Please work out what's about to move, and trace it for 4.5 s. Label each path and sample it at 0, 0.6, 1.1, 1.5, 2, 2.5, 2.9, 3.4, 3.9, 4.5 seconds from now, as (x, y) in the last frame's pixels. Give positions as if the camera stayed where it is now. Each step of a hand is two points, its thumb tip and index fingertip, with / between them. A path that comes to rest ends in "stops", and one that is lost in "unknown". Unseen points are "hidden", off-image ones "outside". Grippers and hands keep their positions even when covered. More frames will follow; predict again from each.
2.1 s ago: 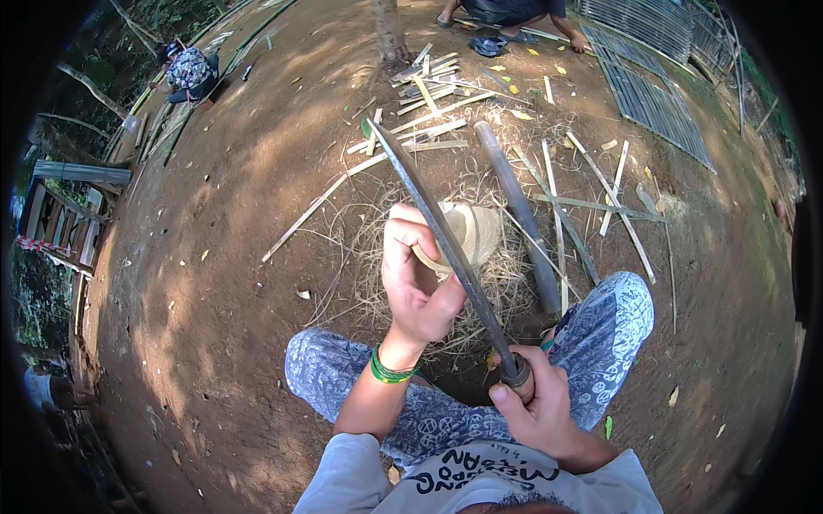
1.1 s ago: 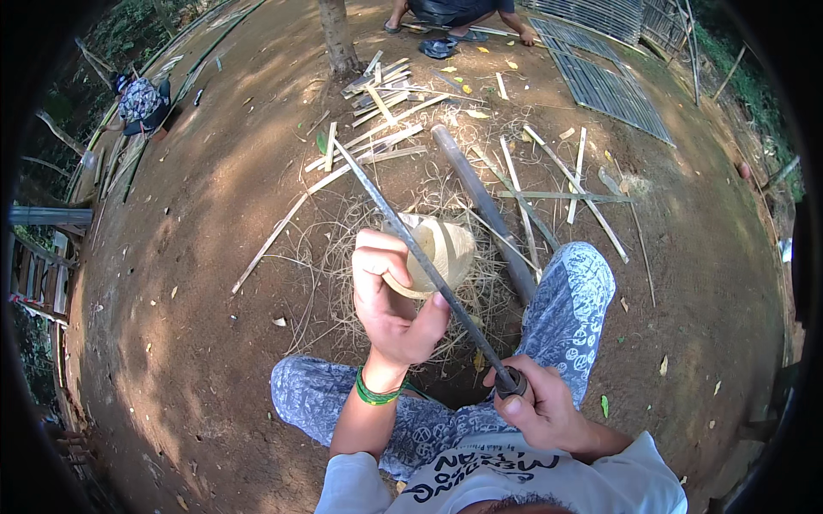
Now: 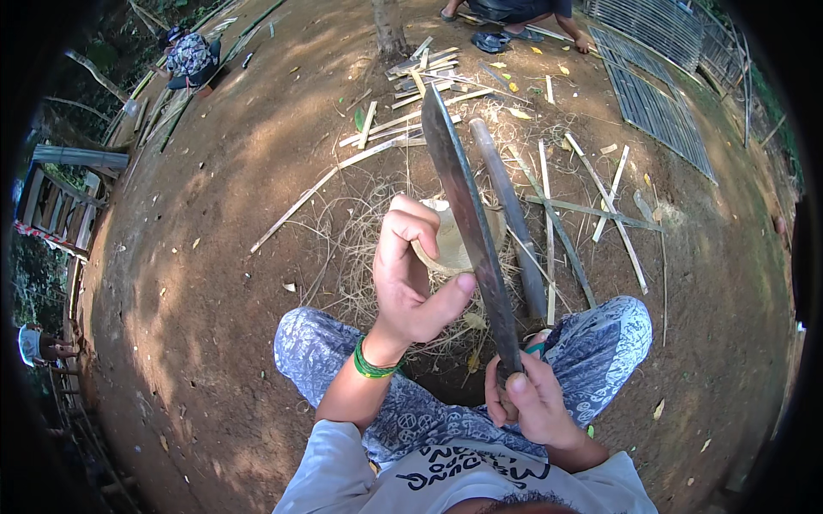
machete with wooden handle: (478, 244) (467, 255) (466, 259) (464, 257) (477, 264) (478, 267) (517, 355) (480, 254) (492, 226) (471, 233)
curved split bamboo section: (453, 239) (460, 250) (463, 252) (470, 250) (477, 255) (462, 251) (457, 242) (451, 231) (474, 204) (438, 184)
left hand: (478, 279)/(428, 248) (474, 289)/(431, 266) (474, 291)/(431, 269) (478, 291)/(436, 269) (485, 295)/(447, 274) (473, 301)/(430, 262) (692, 276)/(738, 201) (666, 175)/(735, 127) (695, 162)/(740, 109) unknown
right hand: (503, 377)/(491, 387) (501, 389)/(496, 396) (500, 394)/(498, 398) (500, 383)/(500, 389) (506, 383)/(504, 390) (511, 380)/(505, 389) (506, 364)/(503, 375) (499, 346)/(493, 352) (508, 330)/(508, 366) (484, 295)/(471, 319)

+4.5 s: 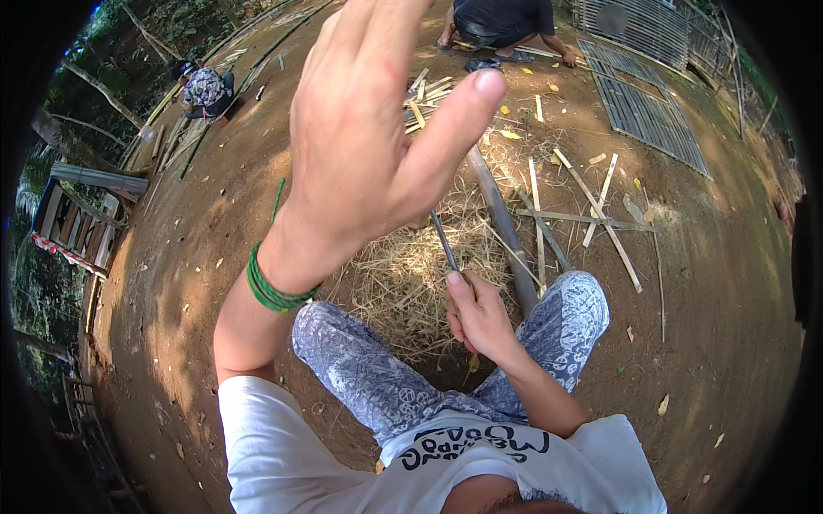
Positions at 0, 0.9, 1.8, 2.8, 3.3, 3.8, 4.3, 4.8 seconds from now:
machete with wooden handle: (440, 231) (347, 176) (408, 145) (427, 161) (424, 151) (427, 165) (434, 178) (446, 186)
thick dark bamboo club: (504, 225) (497, 208) outside (447, 57) (447, 65) (448, 86) (544, 13) (619, 5)
curved split bamboo section: (414, 198) (379, 182) (405, 156) (427, 159) (427, 141) (433, 152) (441, 160) (451, 162)
left hand: (483, 91)/outside (354, 261)/(334, 277) (403, 220)/(380, 234) (415, 210)/(394, 221) (413, 202)/(397, 219) (419, 212)/(404, 227) (422, 218)/(409, 231) (437, 225)/(422, 237)
right hand: (450, 275)/(446, 298) (512, 287)/(533, 268) (566, 17)/(582, 6) (541, 126)/(550, 92) (530, 141)/(541, 114) (539, 145)/(545, 115) (559, 113)/(563, 84) (599, 77)/(606, 58)

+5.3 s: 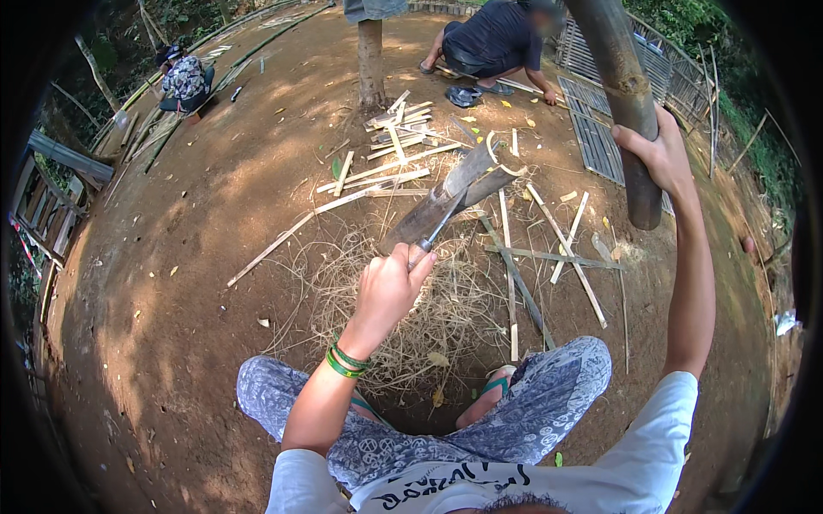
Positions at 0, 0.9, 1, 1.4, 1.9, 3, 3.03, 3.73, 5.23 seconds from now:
machete with wooden handle: (445, 218) (418, 223) (409, 227) (393, 240) (395, 258) (390, 250) (390, 249) (391, 251) (399, 263)
thick dark bamboo club: (617, 62) (508, 216) (488, 238) (469, 257) stops
curved split bamboo section: (453, 193) (418, 193) (405, 194) (380, 210) (387, 222) (393, 225) (394, 225) (395, 227) (385, 231)
left hand: (430, 258)/(411, 266) (420, 263)/(409, 282) (413, 266)/(405, 283) (327, 275)/(339, 260) (332, 175)/(357, 217) (321, 169)/(346, 213) (323, 169)/(347, 214) (332, 174)/(354, 223) (341, 177)/(363, 225)
right hand: (612, 137)/(618, 118) (525, 261)/(545, 251) (491, 251)/(505, 246) (400, 295)/(410, 309) (391, 319)/(417, 332) (391, 319)/(410, 325) (391, 319)/(411, 327) (400, 321)/(415, 327) (402, 320)/(415, 326)

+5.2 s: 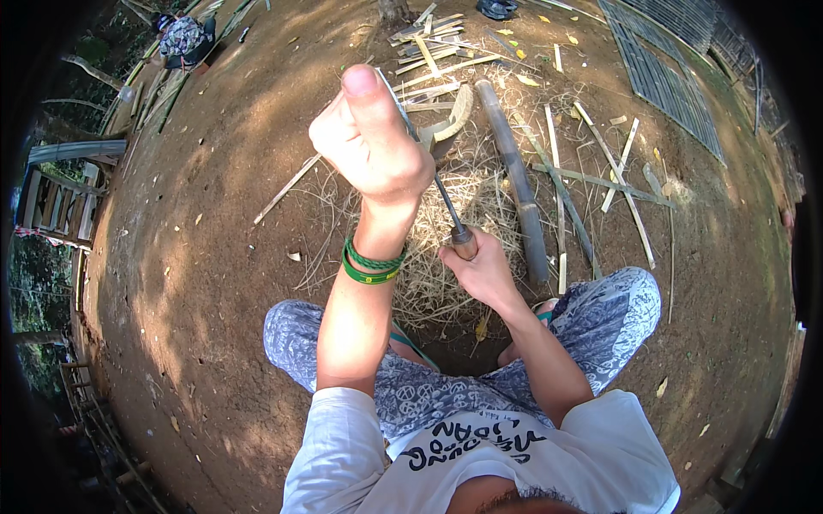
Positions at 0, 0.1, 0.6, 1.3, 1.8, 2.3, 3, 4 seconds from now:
machete with wooden handle: (437, 182) (437, 182) (439, 184) (440, 187) (462, 214) (470, 172) (453, 213) (522, 148)
curved split bamboo section: (419, 141) (419, 142) hidden hidden hidden (401, 137) (386, 154) (373, 197)
long pale bamboo slat: (453, 121) (453, 121) (457, 120) (461, 126) (486, 123) (568, 155) (523, 256) (552, 197)
left hand: (345, 68)/(388, 136) (344, 70)/(387, 138) (346, 71)/(390, 141) (343, 82)/(388, 145) (404, 72)/(431, 138) (271, 72)/(333, 132) (239, 95)/(300, 140) (287, 148)/(324, 192)
right hand: (443, 250)/(457, 256) (442, 252)/(458, 257) (444, 254)/(456, 258) (435, 252)/(454, 264) (457, 236)/(464, 245) (461, 221)/(473, 224) (449, 263)/(459, 268) (477, 213)/(478, 209)

